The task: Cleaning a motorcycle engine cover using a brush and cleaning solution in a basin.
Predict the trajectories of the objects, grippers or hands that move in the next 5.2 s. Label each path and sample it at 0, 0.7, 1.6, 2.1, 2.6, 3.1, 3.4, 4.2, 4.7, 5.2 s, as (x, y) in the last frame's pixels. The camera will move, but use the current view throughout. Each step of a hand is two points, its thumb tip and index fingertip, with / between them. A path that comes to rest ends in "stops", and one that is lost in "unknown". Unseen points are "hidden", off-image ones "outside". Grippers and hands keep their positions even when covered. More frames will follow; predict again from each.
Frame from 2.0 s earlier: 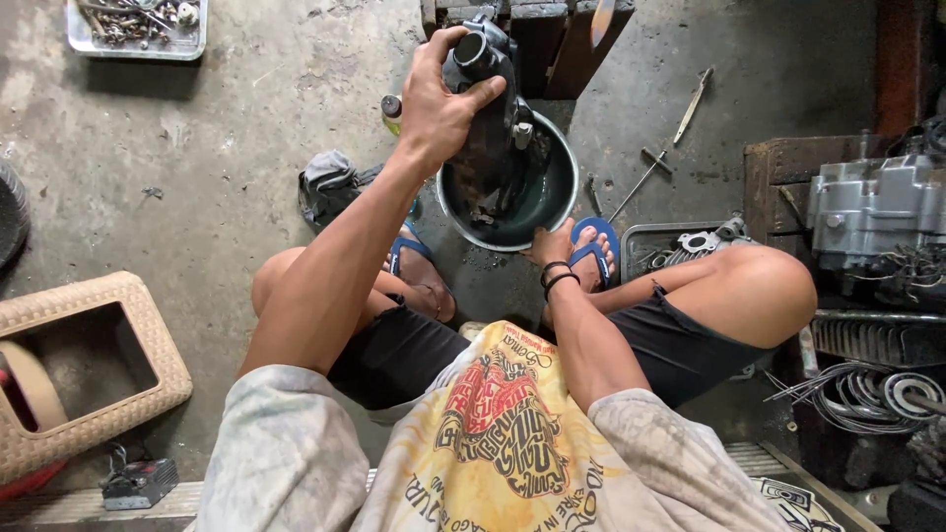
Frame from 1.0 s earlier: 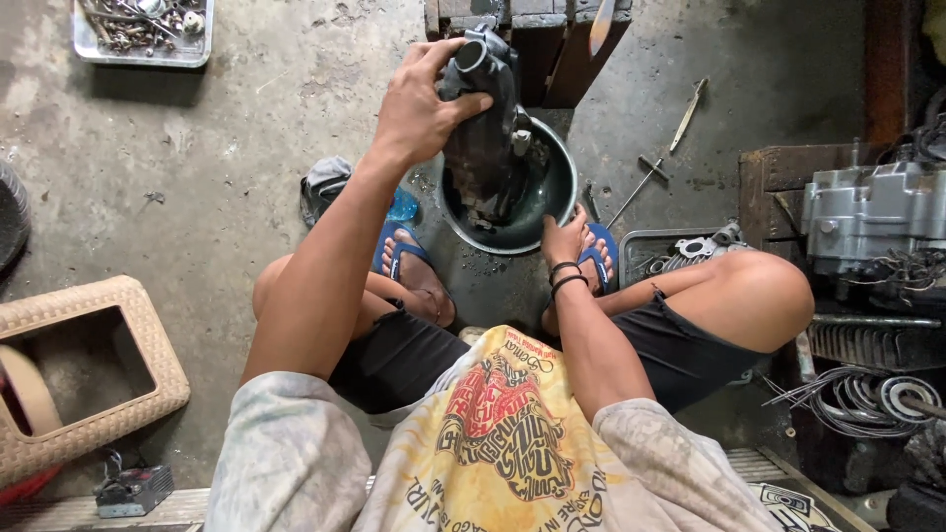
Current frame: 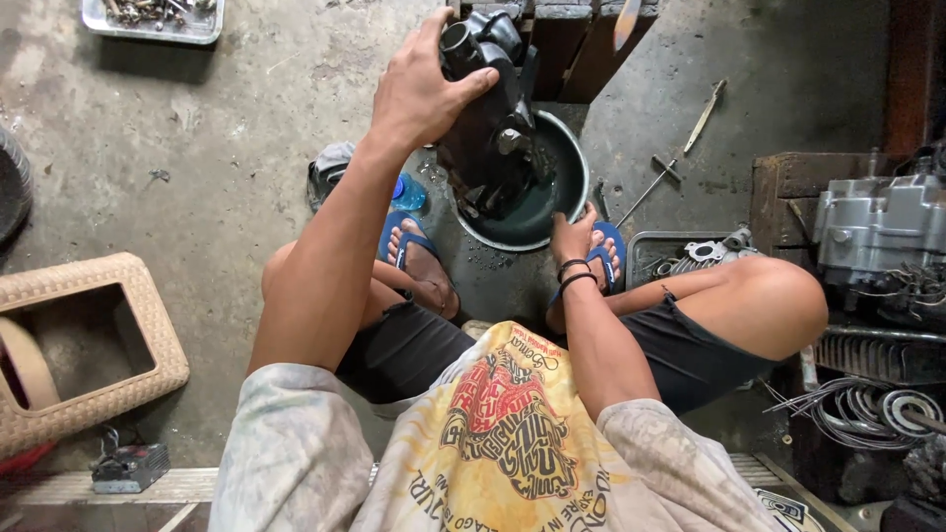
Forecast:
black motorcycle engine cover: (486, 118) (482, 124) (492, 119) (495, 119) (500, 120) (501, 119) (506, 121) (497, 120) stops
left hand: (493, 73)/(446, 9) (467, 67)/(425, 31) (506, 80)/(473, 16) (509, 81)/(475, 20) (526, 83)/(486, 20) (540, 86)/(491, 31) (544, 85)/(486, 19) (507, 91)/(481, 32) (499, 91)/(477, 28) (501, 87)/(467, 28)
right hand: (560, 215)/(587, 202) (571, 201)/(603, 195) (570, 211)/(576, 200) (586, 186)/(590, 173) (590, 161)/(594, 144) (591, 148)/(603, 131) (596, 136)/(610, 128) (588, 161)/(608, 144) (587, 196)/(593, 180) (580, 180)/(605, 163)

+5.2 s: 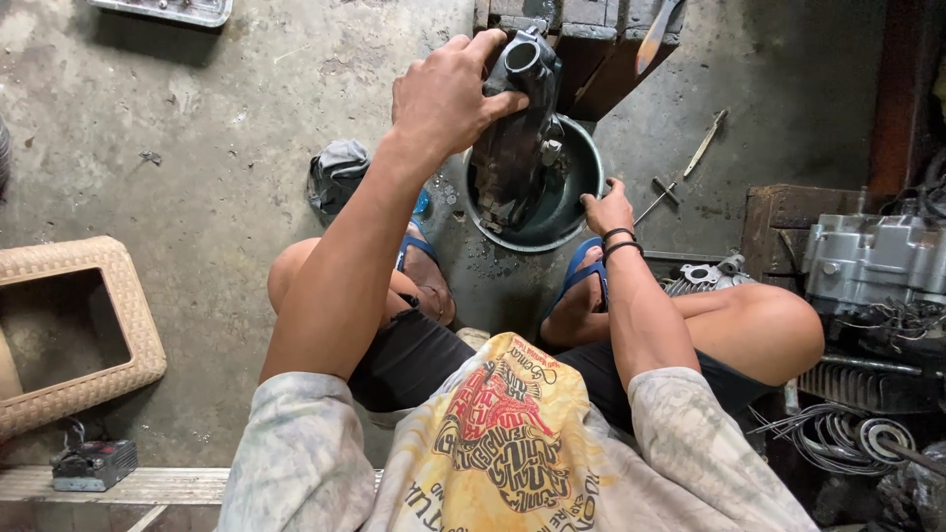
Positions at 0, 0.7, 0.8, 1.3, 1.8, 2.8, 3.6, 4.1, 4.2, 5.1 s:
flat paintbrush: (655, 33) (655, 33) (655, 33) (655, 33) (655, 33) (655, 33) (655, 33) (655, 33) (669, 17) (674, 125)
left hand: (529, 98)/(499, 37) (521, 103)/(487, 40) (514, 113)/(487, 43) (507, 111)/(484, 49) (505, 109)/(469, 50) (461, 66)/(453, 53) (394, 114)/(379, 90) (399, 103)/(372, 77) (391, 100)/(367, 79) (440, 131)/(421, 105)
right hand: (585, 195)/(610, 180) (586, 189)/(611, 175) (585, 190)/(610, 176) (585, 190)/(608, 177) (585, 188)/(612, 173) (591, 186)/(609, 179) (600, 177)/(616, 166) (656, 49)/(682, 34) (647, 41)/(684, 26) (691, 115)/(680, 124)

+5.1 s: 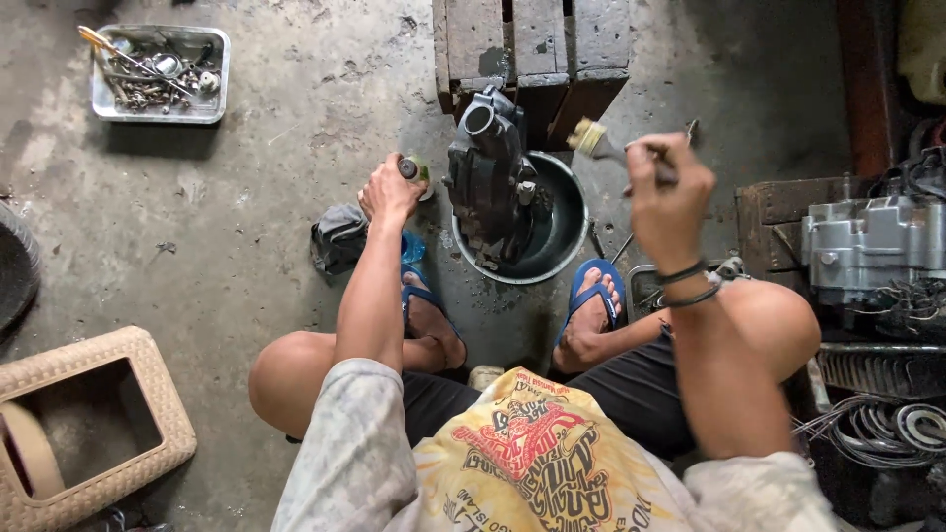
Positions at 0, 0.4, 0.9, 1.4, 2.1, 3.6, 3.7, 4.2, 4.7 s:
flat paintbrush: (624, 154) (620, 211) (593, 232) (584, 245) (595, 228) (592, 261) (579, 254) (566, 264) (562, 272)
clear plastic bottle with green and orange label: (415, 177) (345, 113) (236, 157) (227, 212) (305, 207) (349, 254) (356, 247) (381, 256) (434, 256)
left hand: (423, 182)/(402, 160) (348, 96)/(314, 95) (181, 139)/(112, 116) (127, 193)/(199, 148) (242, 165)/(253, 121) (320, 211)/(316, 172) (337, 207)/(332, 179) (387, 224)/(365, 202) (450, 234)/(430, 194)
right hand: (640, 141)/(633, 149) (628, 228)/(626, 216) (590, 231)/(595, 219) (582, 232)/(581, 230) (596, 231)/(600, 223) (580, 240)/(578, 238) (586, 242)/(584, 237) (561, 244)/(564, 243) (550, 245)/(558, 252)

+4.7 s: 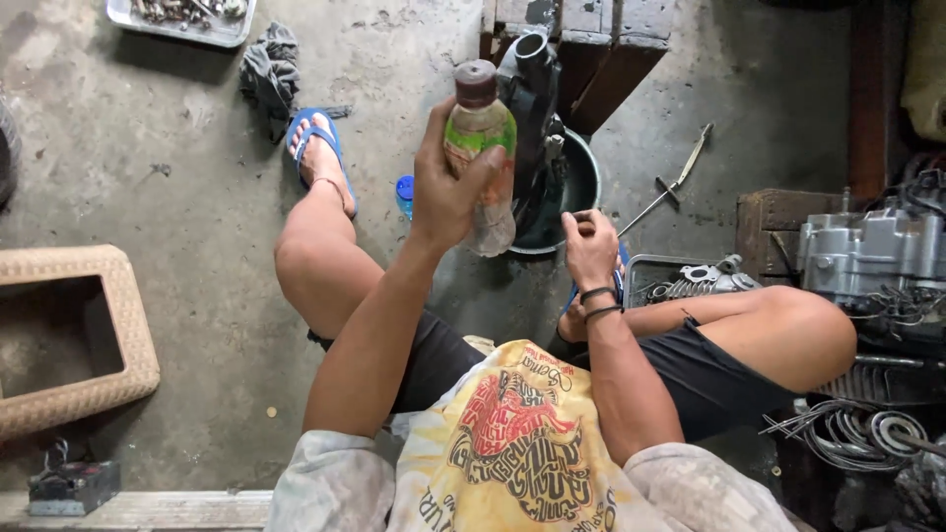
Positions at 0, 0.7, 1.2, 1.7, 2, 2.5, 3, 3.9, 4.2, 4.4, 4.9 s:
flat paintbrush: (585, 226) (596, 226) (600, 226) (594, 218) (619, 192) (697, 193) (704, 192) (740, 175) (716, 175) (716, 175) (669, 180)
clear plastic bottle with green and orange label: (482, 160) (451, 147) (371, 142) (422, 152) (489, 160) (595, 161) (605, 150) (402, 100) (401, 82) (404, 78) (409, 71)
left hand: (499, 144)/(482, 104) (485, 152)/(443, 102) (365, 132)/(345, 100) (434, 138)/(377, 106) (506, 143)/(454, 101) (586, 197)/(536, 142) (608, 217)/(661, 207) (388, 115)/(383, 94) (401, 86)/(355, 68) (406, 85)/(358, 64) (410, 79)/(360, 58)
right hand: (566, 214)/(572, 224) (581, 205)/(585, 201) (585, 209)/(590, 202) (582, 210)/(591, 199) (613, 206)/(615, 191) (662, 213)/(700, 195) (668, 238)/(699, 213) (722, 216)/(738, 194) (708, 215)/(716, 197) (707, 217)/(713, 196) (672, 209)/(670, 191)

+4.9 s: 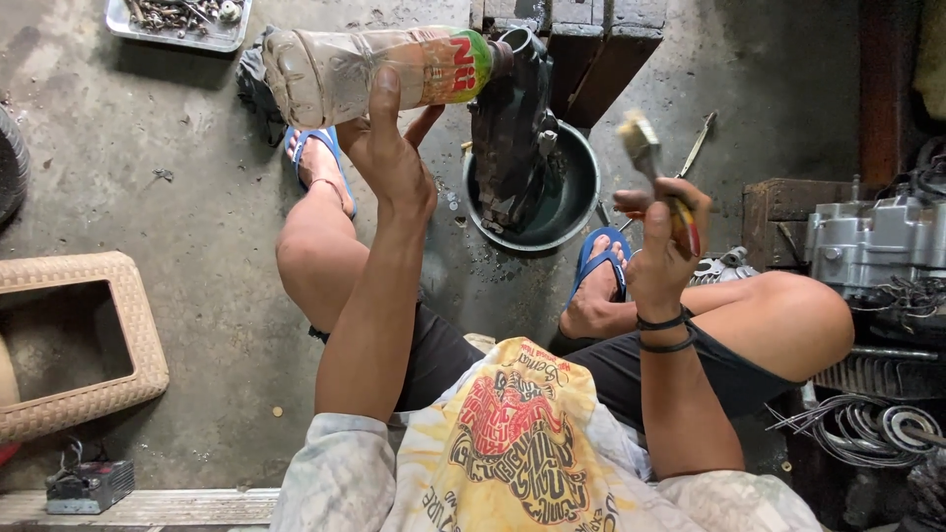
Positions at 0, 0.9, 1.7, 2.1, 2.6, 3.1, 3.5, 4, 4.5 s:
flat paintbrush: (656, 174) (628, 169) (590, 142) (586, 129) (606, 125) (581, 127) stops
clear plastic bottle with green and orange label: (387, 72) (403, 56) (397, 62) (401, 67) (409, 67) (410, 51) stops
left hand: (387, 81)/(339, 61) (438, 63)/(415, 46) (422, 66)/(398, 46) (346, 61)/(373, 50) (355, 69)/(386, 63) (424, 49)/(387, 24) (449, 55)/(411, 26) (449, 55)/(414, 29) (434, 49)/(401, 22)
right hand: (660, 204)/(659, 186) (635, 200)/(632, 180) (631, 138)/(606, 121) (646, 132)/(614, 134) (666, 135)/(635, 134) (628, 122)/(601, 128) stops

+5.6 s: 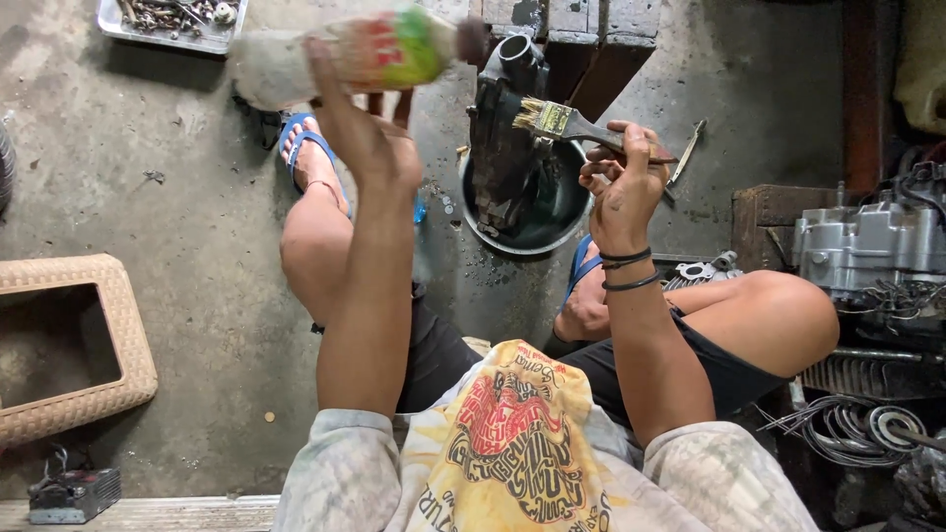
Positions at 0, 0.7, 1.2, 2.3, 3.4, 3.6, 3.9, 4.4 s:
flat paintbrush: (582, 129) (584, 127) (579, 128) (575, 128) (536, 133) (540, 123) (539, 135) (535, 114)
clear plastic bottle with green and orange label: (358, 56) (401, 82) (392, 58) (405, 57) (354, 59) stops
left hand: (330, 60)/(342, 49) (357, 63)/(398, 51) (357, 61)/(334, 48) (433, 61)/(364, 29) (315, 61)/(337, 70) (317, 62)/(336, 72) stops
right hand: (632, 130)/(605, 132) (631, 130)/(610, 132) (629, 131)/(608, 133) (620, 129)/(600, 131) (541, 136)/(541, 131) (545, 135)/(543, 129) (543, 135)/(542, 132) (536, 122)/(536, 115)

